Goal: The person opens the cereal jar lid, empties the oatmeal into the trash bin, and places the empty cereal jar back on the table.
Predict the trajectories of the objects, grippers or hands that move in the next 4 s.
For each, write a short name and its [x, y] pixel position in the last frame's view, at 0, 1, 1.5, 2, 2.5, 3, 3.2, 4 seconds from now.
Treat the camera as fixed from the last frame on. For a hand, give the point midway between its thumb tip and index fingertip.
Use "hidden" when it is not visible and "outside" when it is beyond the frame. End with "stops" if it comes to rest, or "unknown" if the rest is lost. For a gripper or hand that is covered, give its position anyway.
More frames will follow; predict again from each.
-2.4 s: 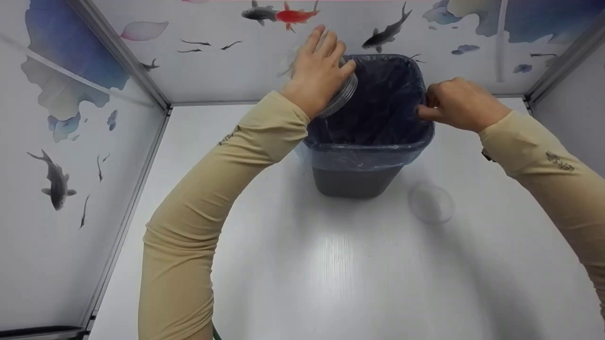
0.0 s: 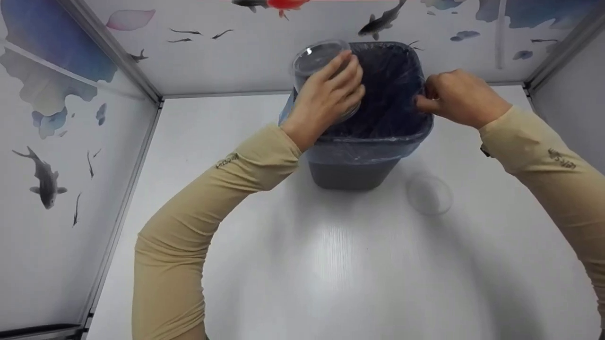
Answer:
clear plastic cereal jar: [326, 77] [280, 62] [260, 78] [254, 112] [263, 147] [279, 171] [286, 181] hidden
left hand: [352, 91] [284, 54] [261, 80] [252, 116] [261, 151] [278, 175] [285, 184] unknown
right hand: [427, 104] [436, 98] [436, 125] [440, 132] [440, 147] [441, 156] [439, 160] unknown

